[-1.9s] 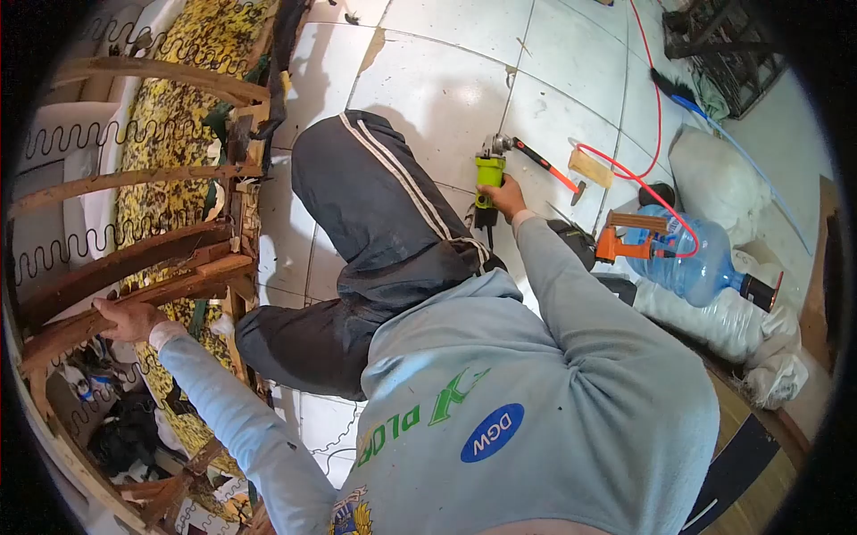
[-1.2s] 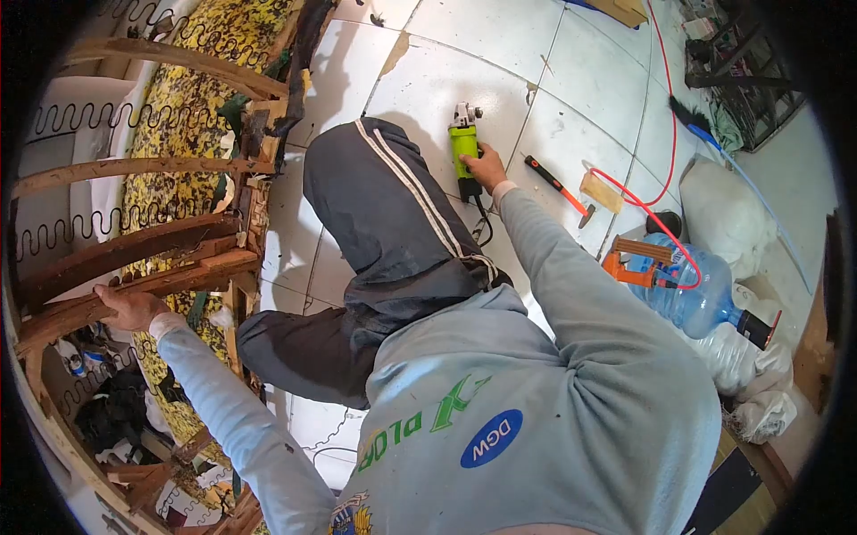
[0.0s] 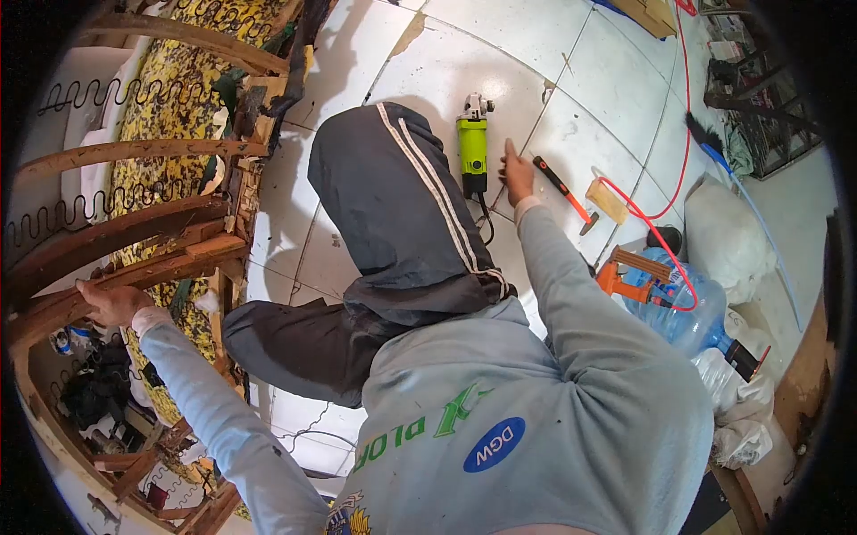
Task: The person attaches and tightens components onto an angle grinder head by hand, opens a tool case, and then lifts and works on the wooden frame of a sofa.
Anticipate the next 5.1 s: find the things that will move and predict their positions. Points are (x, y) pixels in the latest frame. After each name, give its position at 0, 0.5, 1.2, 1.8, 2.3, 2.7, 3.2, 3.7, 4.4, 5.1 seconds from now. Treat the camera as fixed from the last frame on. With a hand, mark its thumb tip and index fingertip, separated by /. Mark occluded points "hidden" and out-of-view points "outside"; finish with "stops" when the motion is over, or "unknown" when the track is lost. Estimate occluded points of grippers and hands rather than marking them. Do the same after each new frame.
left hand: (81, 283)/(79, 287) (80, 280)/(81, 291) (102, 281)/(74, 289) (111, 276)/(82, 287) (104, 279)/(81, 287) (104, 279)/(81, 287) (105, 279)/(81, 283) (105, 279)/(82, 285) (105, 274)/(88, 273) (104, 261)/(89, 265)
right hand: (501, 144)/(500, 158) (454, 167)/(487, 158) (454, 166)/(487, 156) (454, 167)/(487, 157) (453, 168)/(483, 162) stops

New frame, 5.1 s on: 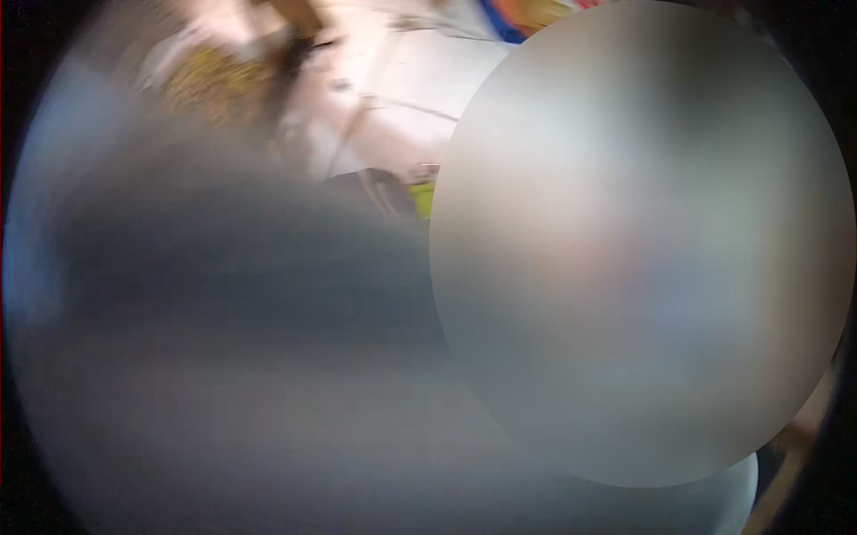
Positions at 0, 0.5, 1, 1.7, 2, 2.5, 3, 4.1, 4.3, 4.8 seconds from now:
left hand: (116, 322)/(101, 326) (117, 331)/(96, 336) stops

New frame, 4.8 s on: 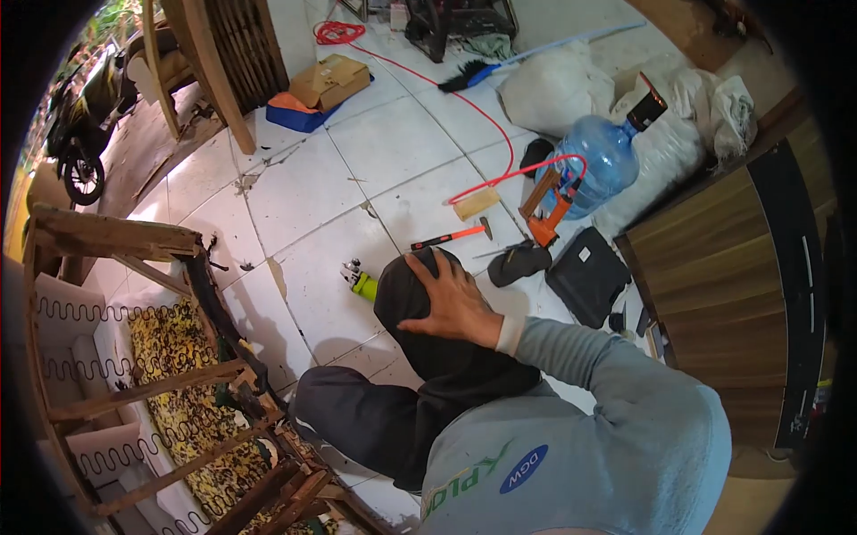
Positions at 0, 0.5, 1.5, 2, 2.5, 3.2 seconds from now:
right hand: (408, 324)/(412, 255) (417, 340)/(414, 279) unknown

